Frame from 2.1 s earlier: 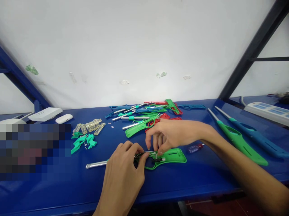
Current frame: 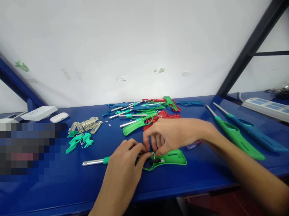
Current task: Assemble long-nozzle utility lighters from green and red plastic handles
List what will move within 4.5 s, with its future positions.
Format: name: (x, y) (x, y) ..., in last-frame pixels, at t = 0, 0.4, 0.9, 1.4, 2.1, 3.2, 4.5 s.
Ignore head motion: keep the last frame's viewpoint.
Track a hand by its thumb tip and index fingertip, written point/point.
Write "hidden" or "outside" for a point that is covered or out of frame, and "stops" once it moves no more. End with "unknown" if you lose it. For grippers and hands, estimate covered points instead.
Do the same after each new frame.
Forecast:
left hand: (145, 152)/(147, 155) (139, 153)/(146, 154) (139, 153)/(145, 158) (140, 154)/(145, 156) (139, 153)/(142, 158) (140, 152)/(146, 159) (138, 171)/(148, 162)
right hand: (162, 156)/(151, 152) (159, 157)/(150, 153) (155, 161)/(148, 154) (161, 160)/(148, 155) (159, 161)/(150, 155) stops

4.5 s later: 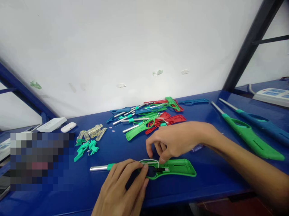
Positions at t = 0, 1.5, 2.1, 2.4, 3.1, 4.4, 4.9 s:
open green lighter body with metal nozzle: (153, 168) (153, 175) (153, 173) (153, 173) stops
left hand: (140, 177)/(150, 167) (145, 187)/(152, 171) (148, 184)/(152, 170) (149, 181)/(153, 171) (148, 180)/(153, 170) (141, 167)/(151, 172) (139, 163)/(149, 170)
right hand: (162, 169)/(153, 160) (158, 170)/(157, 171) (155, 171)/(154, 166) (155, 173)/(153, 164) (153, 173)/(155, 167) (155, 169)/(154, 165) (155, 167)/(154, 165)

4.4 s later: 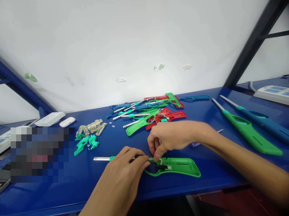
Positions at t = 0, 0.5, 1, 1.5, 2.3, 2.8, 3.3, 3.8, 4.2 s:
left hand: (142, 161)/(151, 166) (140, 157)/(149, 164) (146, 154)/(150, 165) (140, 154)/(148, 163) (144, 154)/(150, 161) (145, 156)/(150, 160) (144, 155)/(151, 160) (141, 153)/(148, 161) (141, 155)/(150, 162)
right hand: (156, 163)/(154, 160) (156, 161)/(155, 159) (157, 163)/(155, 159) (156, 161)/(154, 160) (156, 161)/(154, 159) (156, 162)/(155, 159) (156, 161)/(156, 159) (158, 159)/(168, 159) (158, 159)/(161, 160)

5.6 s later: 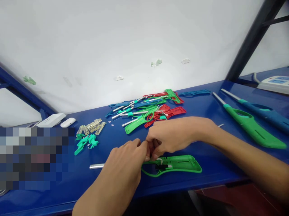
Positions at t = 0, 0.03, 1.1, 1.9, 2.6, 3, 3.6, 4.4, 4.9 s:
left hand: (131, 163)/(145, 161) (131, 162)/(146, 161) (139, 156)/(147, 161) (143, 178)/(147, 165) (143, 178)/(148, 170) (142, 179)/(148, 169) (141, 177)/(148, 167) (143, 178)/(149, 169) (142, 176)/(151, 170)
right hand: (156, 160)/(152, 160) (156, 159)/(152, 160) (158, 152)/(156, 157) (161, 183)/(153, 163) (160, 181)/(152, 168) (161, 182)/(153, 171) (161, 182)/(153, 171) (165, 179)/(153, 169) (166, 178)/(154, 169)

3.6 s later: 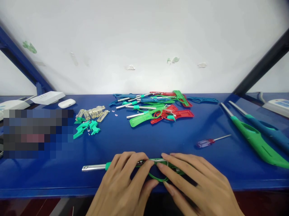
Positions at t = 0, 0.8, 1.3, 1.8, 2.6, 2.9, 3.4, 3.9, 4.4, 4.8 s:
open green lighter body with metal nozzle: (155, 166) (155, 166) (155, 166) (156, 167) (149, 160) stops
left hand: (149, 173)/(155, 164) (148, 174)/(155, 166) (148, 172)/(157, 167) (147, 173)/(157, 168) (122, 156)/(133, 150) (78, 138)/(85, 130) (71, 141)/(77, 134) (75, 142)/(77, 134) stops
right hand: (170, 181)/(160, 168) (173, 179)/(160, 167) (174, 178)/(162, 166) (175, 176)/(161, 165) unknown

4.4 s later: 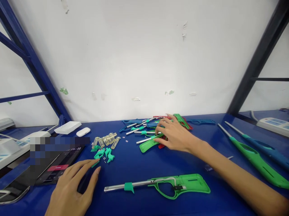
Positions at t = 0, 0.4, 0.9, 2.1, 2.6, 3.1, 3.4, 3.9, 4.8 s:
green handle cover half: (150, 143) (150, 143) (148, 145) (150, 142) (149, 142) (160, 128) (153, 132) (150, 136) (152, 144)
left hand: (98, 170)/(98, 161) (97, 170)/(97, 161) (98, 169)/(98, 161) (92, 167)/(75, 153) (97, 166)/(75, 150) (93, 164)/(78, 152) (123, 164)/(121, 147) (131, 156)/(132, 147) (132, 161)/(131, 148)
right hand: (155, 139)/(158, 134) (154, 146)/(148, 140) (153, 143)/(150, 146) (151, 148)/(150, 143) (155, 143)/(153, 143) (160, 127)/(159, 132) (163, 120)/(161, 136) (157, 129)/(154, 117) (159, 144)/(160, 137)

